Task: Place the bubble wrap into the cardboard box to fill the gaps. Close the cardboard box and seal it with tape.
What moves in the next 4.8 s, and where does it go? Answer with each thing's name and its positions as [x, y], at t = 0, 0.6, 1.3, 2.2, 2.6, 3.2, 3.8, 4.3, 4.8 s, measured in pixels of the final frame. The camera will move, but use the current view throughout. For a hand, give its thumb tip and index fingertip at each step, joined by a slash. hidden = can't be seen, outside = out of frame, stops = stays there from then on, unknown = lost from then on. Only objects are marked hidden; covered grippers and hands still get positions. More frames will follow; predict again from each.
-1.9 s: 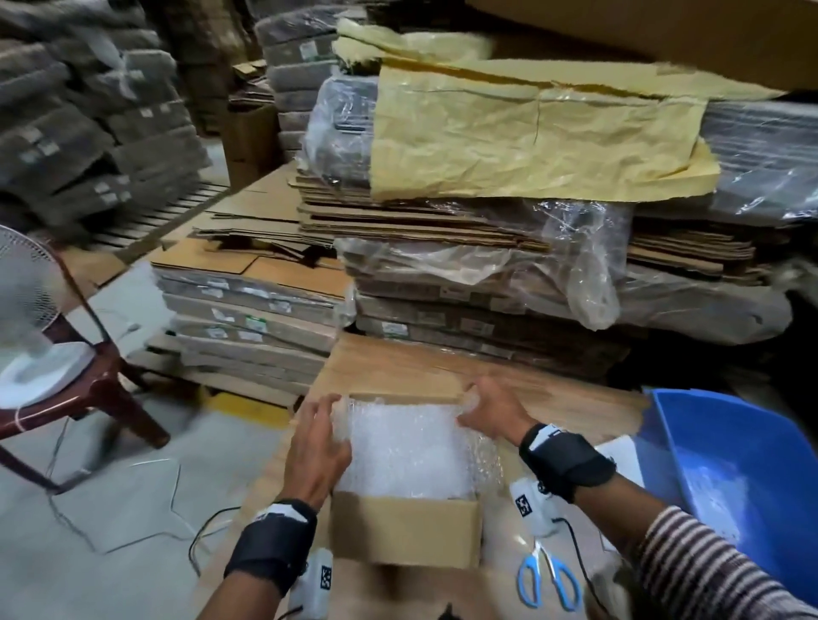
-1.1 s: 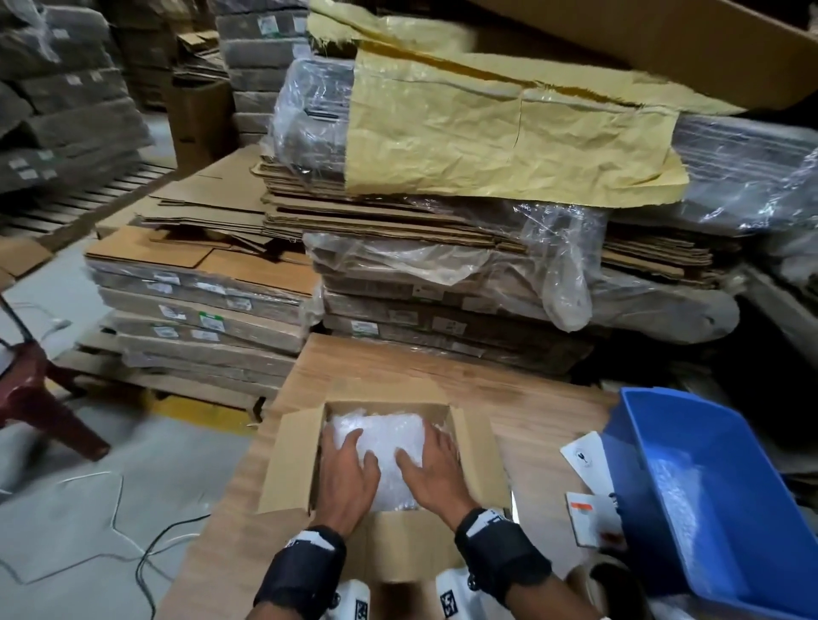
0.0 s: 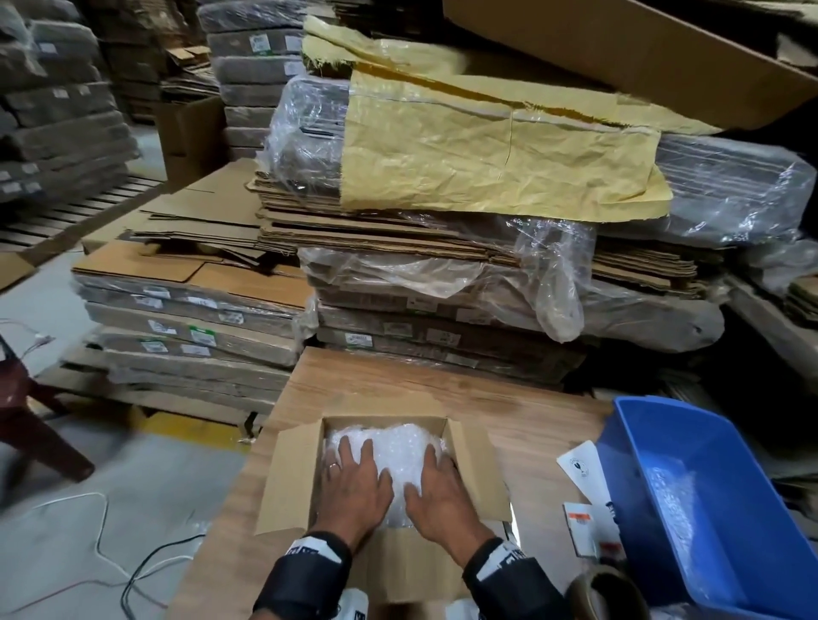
brown cardboard box: [386, 491] [387, 503] [388, 509] [387, 483] [389, 479] [387, 476] [388, 487] [413, 474] [415, 479]
bubble wrap: [387, 467] [395, 488] [395, 488] [395, 488] [395, 488] [395, 488] hidden hidden hidden
left hand: [382, 469]/[363, 438] [331, 463]/[308, 435] [317, 508]/[302, 445] [323, 502]/[319, 459] [346, 500]/[307, 408] [342, 501]/[312, 399] [361, 546]/[346, 451] [388, 471]/[418, 432] [434, 480]/[439, 448]
right hand: [408, 478]/[436, 440] [486, 471]/[479, 451] [444, 519]/[445, 467] [457, 516]/[449, 468] [436, 497]/[447, 406] [430, 481]/[449, 403] [421, 477]/[422, 420] [443, 526]/[469, 473] [572, 603]/[585, 612]

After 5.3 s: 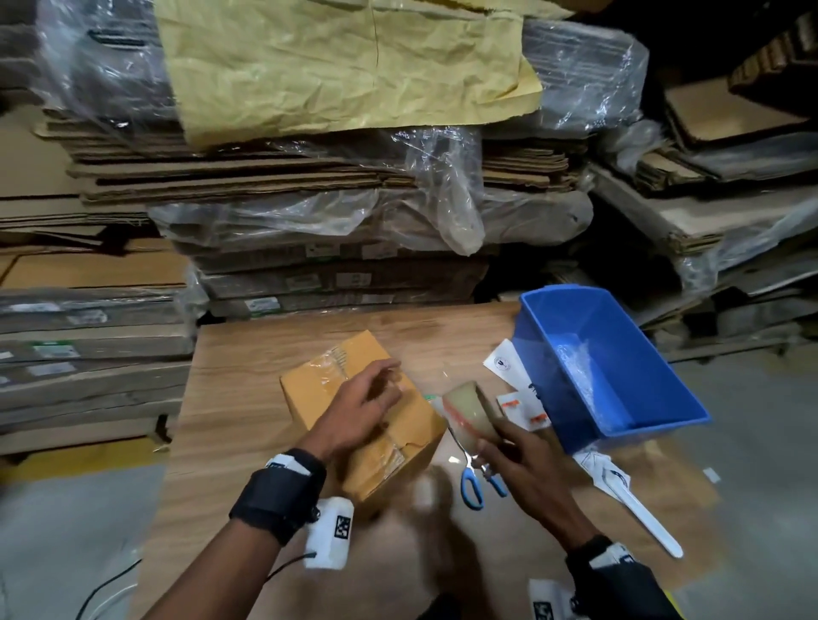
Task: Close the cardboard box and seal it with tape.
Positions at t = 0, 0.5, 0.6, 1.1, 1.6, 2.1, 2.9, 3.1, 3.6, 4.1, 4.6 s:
brown cardboard box: [362, 414] [357, 421] [357, 421] [357, 421] [357, 421] [357, 421] [357, 421] [357, 421] [357, 421] [365, 428] [372, 431]
roll of clear tape: [472, 417] [384, 375] [381, 371] [345, 350] [338, 359] [343, 373] [346, 375] [368, 406] [362, 411] [403, 464] [414, 473]
left hand: [403, 386]/[406, 364] [370, 348]/[370, 354] [355, 344]/[361, 355] [330, 328]/[331, 347] [314, 328]/[316, 343] [328, 347]/[323, 359] [326, 382]/[341, 343] [326, 386]/[341, 342] [341, 423]/[363, 371] [352, 430]/[366, 371] [382, 515]/[385, 391]
right hand: [481, 446]/[473, 428] [400, 385]/[401, 384] [386, 411]/[399, 389] [337, 379]/[361, 346] [338, 399]/[352, 361] [335, 399]/[351, 349] [345, 406]/[368, 360] [361, 430]/[384, 386] [349, 439]/[380, 383] [386, 470]/[417, 457] [386, 486]/[420, 466]

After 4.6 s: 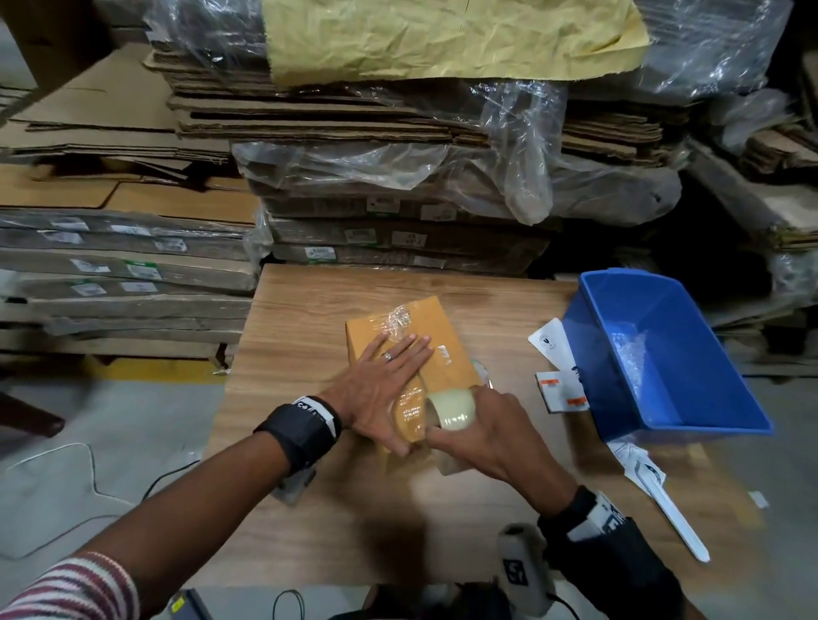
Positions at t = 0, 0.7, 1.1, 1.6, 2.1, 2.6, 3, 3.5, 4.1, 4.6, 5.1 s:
brown cardboard box: [413, 378] [425, 375] [425, 375] [425, 332] [422, 338] stops
roll of clear tape: [451, 415] [458, 454] [460, 455] [447, 419] [450, 443] [444, 429] [448, 436] [444, 442] [445, 447] [447, 480] [463, 477]
blue-handled scissors: [510, 434] [510, 434] [510, 434] [510, 434] [510, 434] [510, 434] [502, 430] [545, 436] [477, 398] [477, 426] [493, 470]
left hand: [411, 456]/[429, 345] [422, 444]/[452, 382] [415, 437]/[458, 399] [388, 388]/[445, 360] [387, 411]/[445, 367] [449, 415]/[416, 398] [451, 422]/[429, 410] [450, 427]/[429, 414] [448, 428]/[428, 419] [432, 441]/[431, 441] [450, 453]/[442, 443]
right hand: [421, 427]/[454, 417] [430, 464]/[459, 448] [425, 469]/[444, 445] [443, 393]/[469, 416] [433, 411]/[452, 430] [469, 450]/[453, 440] [500, 455]/[522, 450] [547, 454]/[553, 456] [485, 419]/[499, 410] [498, 438]/[505, 433] [520, 449]/[515, 455]

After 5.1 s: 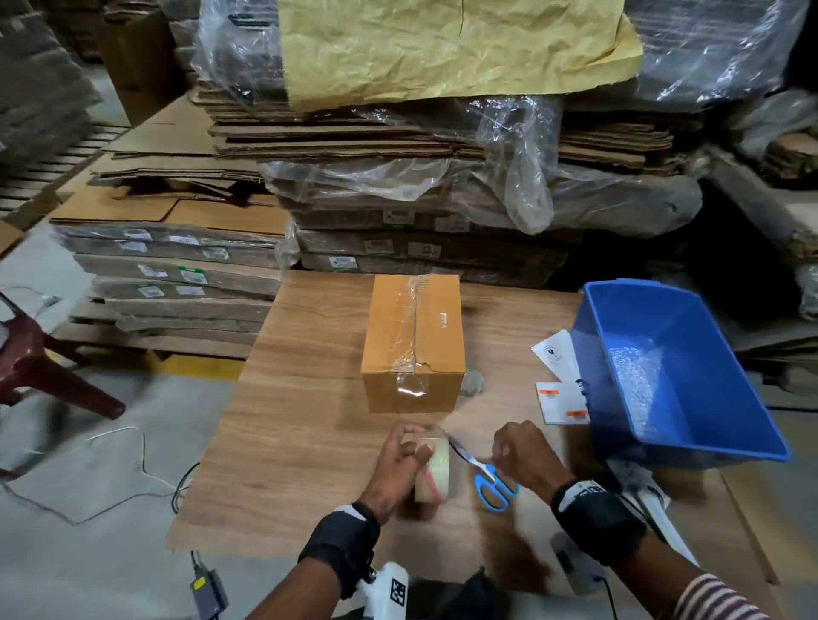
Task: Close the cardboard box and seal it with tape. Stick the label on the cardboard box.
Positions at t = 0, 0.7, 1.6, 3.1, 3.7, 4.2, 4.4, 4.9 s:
brown cardboard box: [414, 341] [414, 341] [414, 341] [422, 324] stops
roll of clear tape: [431, 469] [508, 459] [566, 463] stops
small white label sheet: [562, 403] [562, 403] [562, 403] [562, 403] [562, 403] [549, 395] [545, 369] [505, 341]
orange and white barcode label: [576, 415] [576, 415] [576, 415] [576, 415] hidden hidden hidden [522, 371]
left hand: [429, 449]/[423, 439] [490, 445]/[503, 445] [425, 363]/[434, 353] [403, 323]/[408, 302] [445, 352]/[445, 331] [472, 377]/[471, 325] [501, 378]/[492, 319] [501, 325]/[507, 300]
right hand: [505, 454]/[501, 460] [516, 434]/[506, 430] [555, 474]/[544, 435] [442, 350]/[476, 326] [543, 392]/[543, 386] [559, 383]/[543, 377] [549, 360]/[534, 345] [522, 347]/[528, 316]

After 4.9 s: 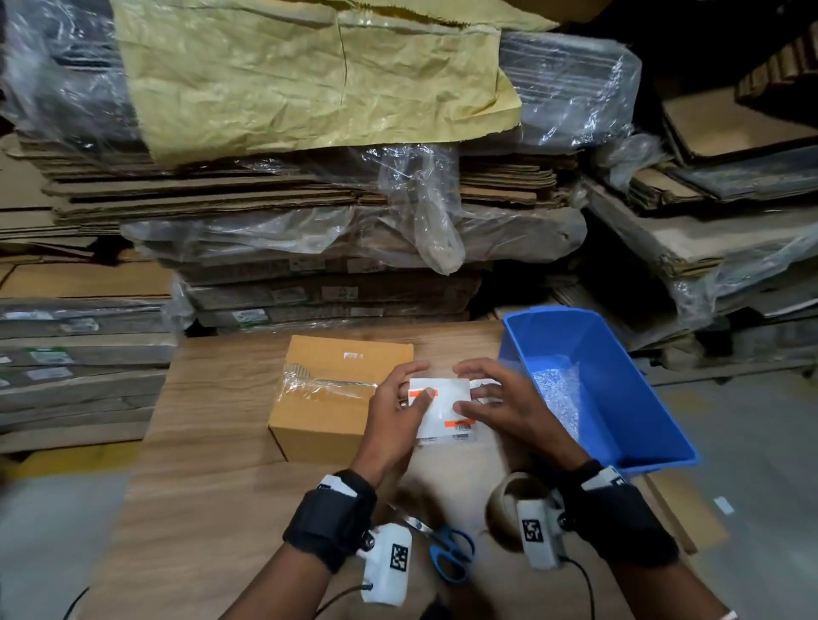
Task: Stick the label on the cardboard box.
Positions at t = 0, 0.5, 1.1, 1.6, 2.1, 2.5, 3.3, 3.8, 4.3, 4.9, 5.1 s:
small white label sheet: [438, 408] [421, 393] [417, 397] [435, 395] [486, 442] [481, 460] stops
orange and white barcode label: [459, 426] [439, 412] [440, 412] [468, 396] [518, 416] [471, 403] [385, 418] stops
left hand: [431, 389]/[433, 362] [429, 400]/[393, 351] [427, 395]/[397, 359] [443, 392]/[421, 364] [476, 437]/[457, 405] [451, 434]/[464, 427] [372, 439]/[383, 414] [371, 441]/[369, 430] [370, 445]/[366, 422] [305, 399]/[288, 374] [299, 412]/[292, 395]
right hand: [456, 409]/[457, 374] [440, 414]/[446, 393] [443, 419]/[443, 395] [470, 416]/[470, 413] [530, 419]/[529, 413] [479, 403]/[482, 399] [389, 414]/[391, 413] [371, 411]/[409, 403] [403, 408]/[403, 415] [392, 415]/[402, 391] [374, 461]/[402, 409]

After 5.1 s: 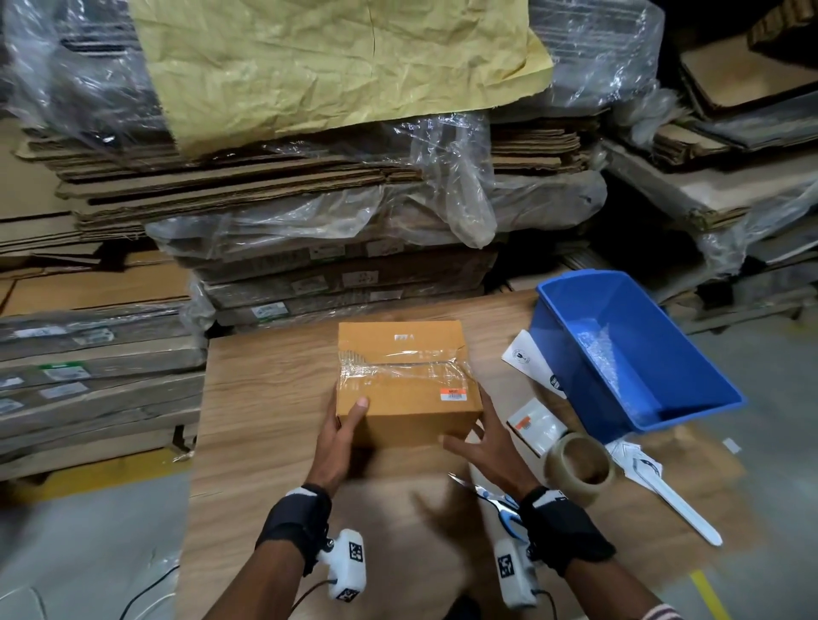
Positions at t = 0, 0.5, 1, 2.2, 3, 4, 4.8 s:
brown cardboard box: [406, 381] [397, 396] [381, 345] stops
orange and white barcode label: [454, 395] [440, 351] hidden hidden hidden hidden hidden
white fragile sticker sheet: [532, 360] [532, 360] [532, 360] [515, 351] [501, 355] [520, 346] [523, 370]
left hand: [367, 396]/[348, 381] [351, 383]/[349, 380] [339, 330]/[328, 363] [504, 384]/[490, 367] [503, 342]/[508, 366] [504, 340]/[501, 339] [518, 384]/[497, 357]
right hand: [444, 436]/[463, 383] [455, 391]/[457, 358] [433, 328]/[425, 325] [511, 386]/[521, 353] [498, 371]/[506, 372] [524, 385]/[525, 361] [539, 392]/[540, 396]

